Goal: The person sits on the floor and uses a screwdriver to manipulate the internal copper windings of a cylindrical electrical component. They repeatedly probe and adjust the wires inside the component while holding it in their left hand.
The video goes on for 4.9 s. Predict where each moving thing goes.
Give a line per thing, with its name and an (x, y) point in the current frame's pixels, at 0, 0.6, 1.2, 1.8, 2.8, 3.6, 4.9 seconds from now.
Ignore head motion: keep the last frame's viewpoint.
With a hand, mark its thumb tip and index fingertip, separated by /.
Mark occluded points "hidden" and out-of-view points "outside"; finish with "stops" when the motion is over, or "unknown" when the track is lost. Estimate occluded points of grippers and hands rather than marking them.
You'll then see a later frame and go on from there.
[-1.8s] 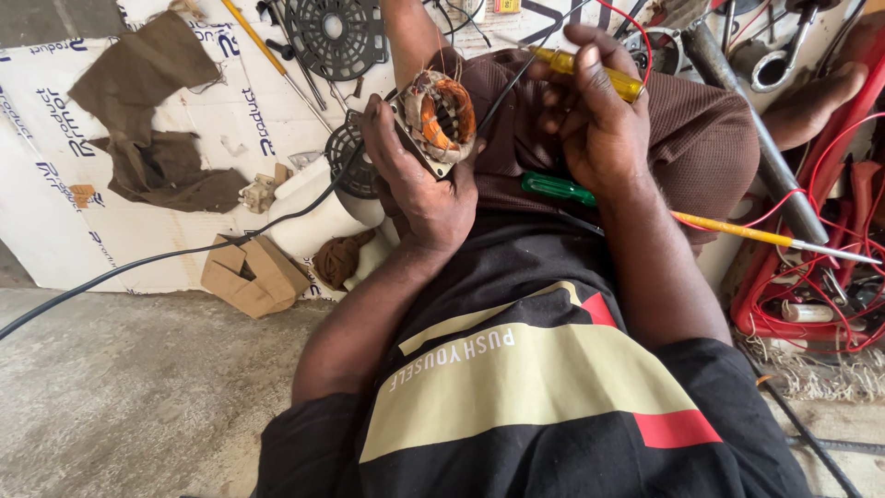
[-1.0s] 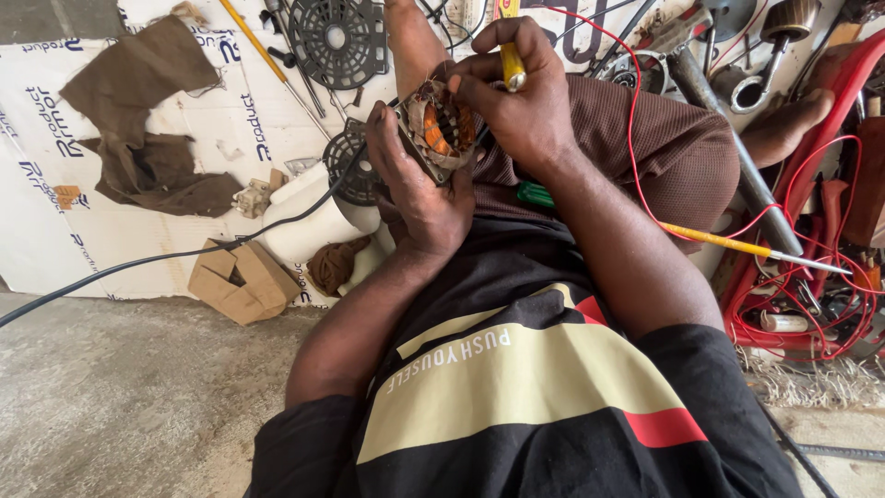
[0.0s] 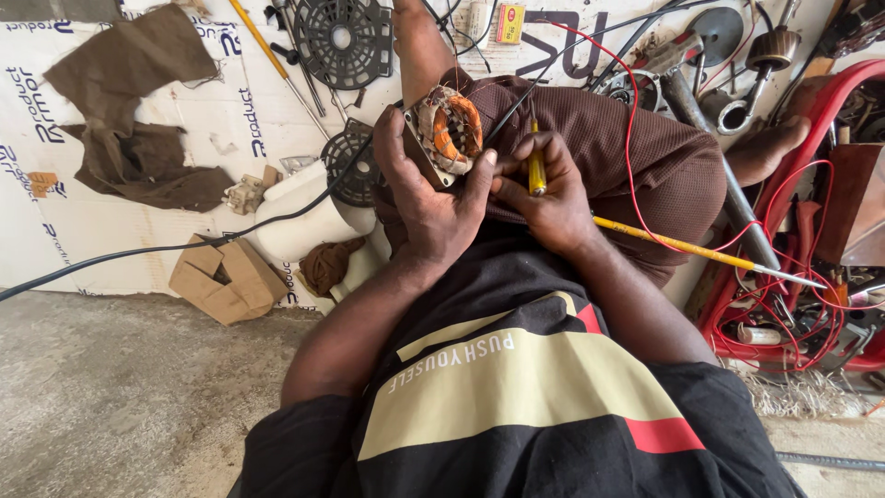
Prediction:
motor stator with copper windings: (445, 134) (441, 132) (445, 133) (435, 137) (419, 119) (399, 106) (378, 114)
small yellow-handled screwdriver: (535, 152) (558, 133) (519, 143) (548, 135) (512, 129) (610, 105) (606, 114)
left hand: (490, 156)/(395, 113) (480, 154)/(389, 116) (480, 154)/(392, 118) (473, 161)/(384, 121) (457, 142)/(363, 92) (420, 125)/(357, 73) (372, 132)/(366, 74)
right hand: (496, 184)/(520, 156) (579, 123)/(544, 113) (522, 143)/(505, 121) (562, 133)/(538, 112) (507, 143)/(506, 106) (606, 115)/(614, 81) (601, 127)/(611, 90)

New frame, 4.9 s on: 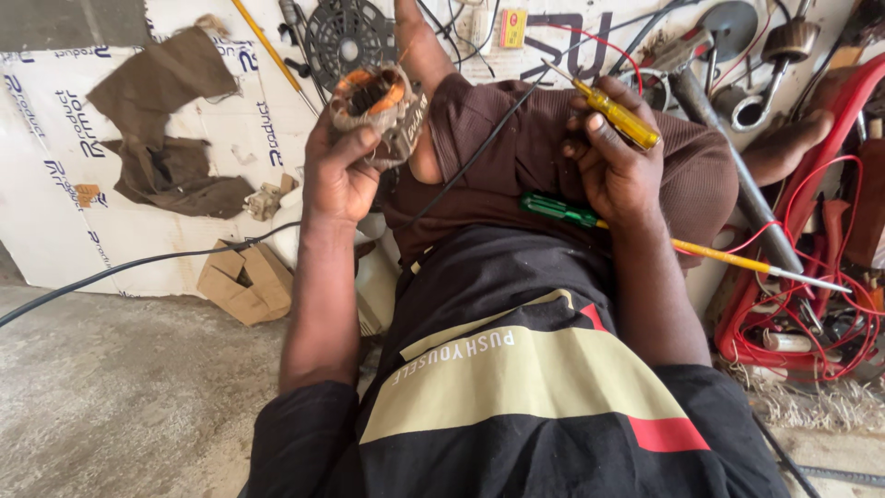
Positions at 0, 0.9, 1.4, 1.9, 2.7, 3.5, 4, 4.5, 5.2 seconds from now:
motor stator with copper windings: (376, 113) (400, 85) (332, 106) (326, 101) (352, 99) (395, 138) (405, 159) (411, 179) (394, 167)
small yellow-handled screwdriver: (603, 107) (596, 101) (602, 93) (599, 92) (602, 94) (602, 94) (612, 95) stops
left hand: (370, 130)/(365, 77) (332, 86)/(432, 65) (258, 109)/(347, 67) (273, 112)/(365, 97) (275, 113)/(375, 102) (346, 145)/(416, 138) (367, 182)/(392, 135) (395, 221)/(432, 168) (348, 194)/(374, 137)
right hand: (597, 120)/(608, 83) (594, 116)/(602, 78) (596, 108)/(604, 69) (595, 105)/(604, 69) (595, 104)/(605, 70) (599, 109)/(606, 74) (609, 109)/(615, 74) stops

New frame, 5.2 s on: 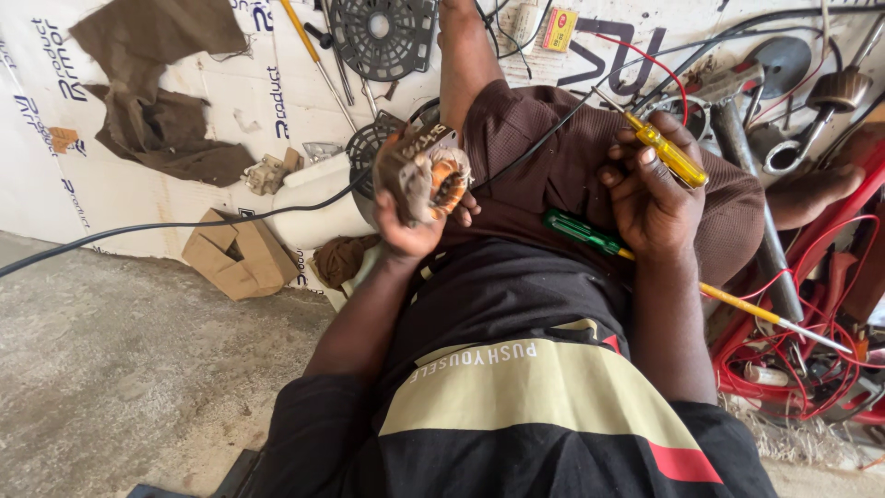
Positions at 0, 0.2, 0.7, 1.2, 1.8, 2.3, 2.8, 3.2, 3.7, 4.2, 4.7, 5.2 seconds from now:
motor stator with copper windings: (425, 174) (395, 149) (353, 139) (315, 136) (315, 152) (317, 201) (317, 191) (366, 182) (385, 196) (411, 183) (420, 188) (411, 199)
small yellow-handled screwdriver: (654, 141) (650, 139) (642, 137) (636, 141) (636, 144) (633, 151) (637, 153) (637, 155) (631, 152) stops
left hand: (377, 197)/(406, 139) (328, 146)/(425, 139) (292, 136)/(390, 127) (231, 149)/(348, 137) (242, 152)/(371, 155) (249, 174)/(390, 213) (253, 170)/(392, 225) (268, 180)/(402, 162) (309, 217)/(370, 138) (366, 213)/(402, 107) (394, 222)/(439, 128) (368, 246)/(393, 129)
right hand: (648, 153)/(661, 120) (646, 152)/(656, 115) (636, 147)/(645, 109) (630, 151)/(639, 117) (629, 153)/(637, 118) (629, 161)/(633, 124) (632, 161)/(637, 126) (633, 163)/(636, 128) (628, 161)/(633, 126) stops

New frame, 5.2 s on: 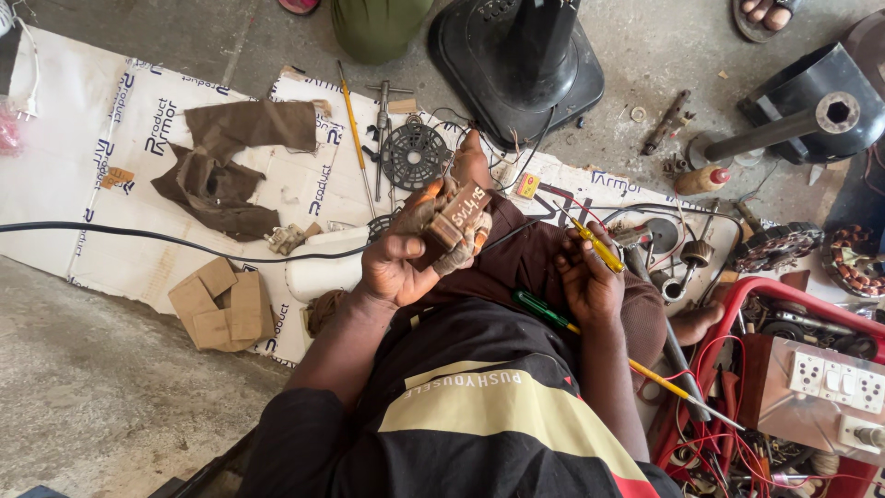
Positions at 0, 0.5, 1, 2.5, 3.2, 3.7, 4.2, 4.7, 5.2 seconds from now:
motor stator with copper windings: (449, 223) (445, 228) (452, 228) (434, 216) (428, 205) (429, 204) (438, 202) (442, 212) (449, 215)
left hand: (415, 248)/(443, 178) (359, 199)/(449, 189) (449, 252)/(458, 191) (380, 192)/(474, 213) (379, 194)/(465, 202) (376, 196)/(461, 200) (400, 192)/(461, 200) (407, 209)/(456, 200) (437, 243)/(445, 193)

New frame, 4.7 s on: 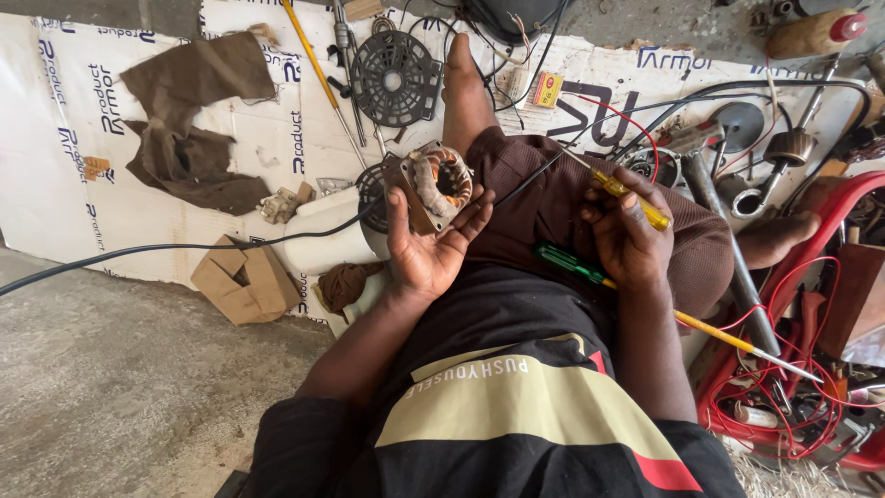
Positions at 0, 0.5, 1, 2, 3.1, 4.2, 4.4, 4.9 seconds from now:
motor stator with copper windings: (433, 187) (439, 197) (467, 230) (463, 189) (476, 187) (481, 189) (483, 193) (490, 198)
small yellow-handled screwdriver: (618, 191) (619, 191) (620, 191) (625, 196) (569, 214) (607, 189) (620, 194) (539, 203)
left hand: (388, 193)/(451, 165) (426, 238)/(433, 164) (451, 284)/(468, 181) (476, 206)/(458, 153) (469, 200)/(480, 159) (485, 226)/(480, 161) (496, 232)/(473, 159) (505, 258)/(474, 157)
right hand: (632, 197)/(623, 173) (639, 199)/(626, 177) (636, 195)/(625, 176) (637, 200)/(630, 183) (553, 213)/(558, 199) (632, 189)/(610, 178) (628, 197)/(623, 178) (483, 251)/(531, 181)

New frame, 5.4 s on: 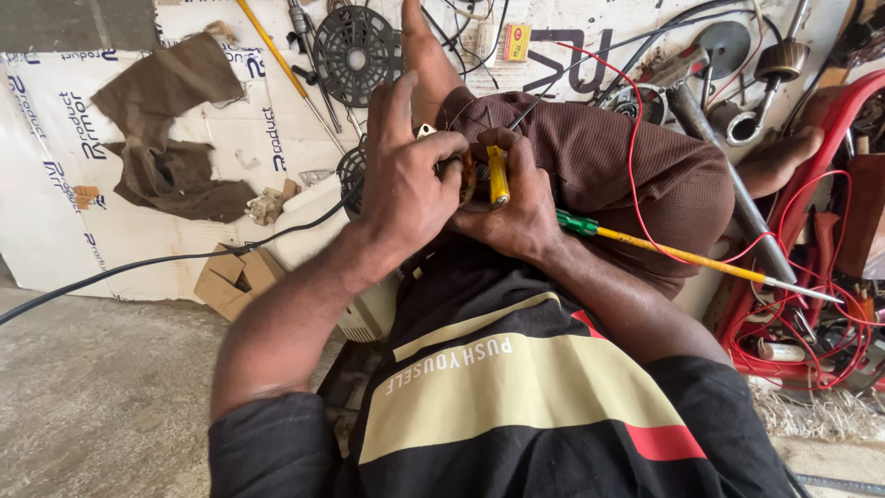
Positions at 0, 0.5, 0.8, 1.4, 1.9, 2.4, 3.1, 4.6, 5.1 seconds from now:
motor stator with copper windings: (449, 169) (450, 161) (446, 157) (434, 153) (447, 150) (456, 152) (459, 155) (394, 192) (405, 205)
small yellow-handled screwdriver: (495, 163) (500, 157) (496, 152) (502, 131) (575, 108) (572, 144) (558, 148) (552, 180) (440, 201)
left hand: (461, 166)/(459, 146) (445, 162)/(444, 157) (447, 162)/(428, 165) (438, 155)/(380, 114) (449, 150)/(402, 115) (458, 164)/(417, 119) (466, 175)/(426, 118) (304, 145)/(396, 144) (349, 158)/(422, 148)
right hand: (447, 210)/(489, 134) (444, 206)/(492, 130) (439, 203)/(490, 124) (457, 201)/(487, 105) (652, 91)/(573, 82) (566, 151)/(558, 129) (545, 155)/(539, 137) (491, 191)/(487, 182) (425, 204)/(437, 173)

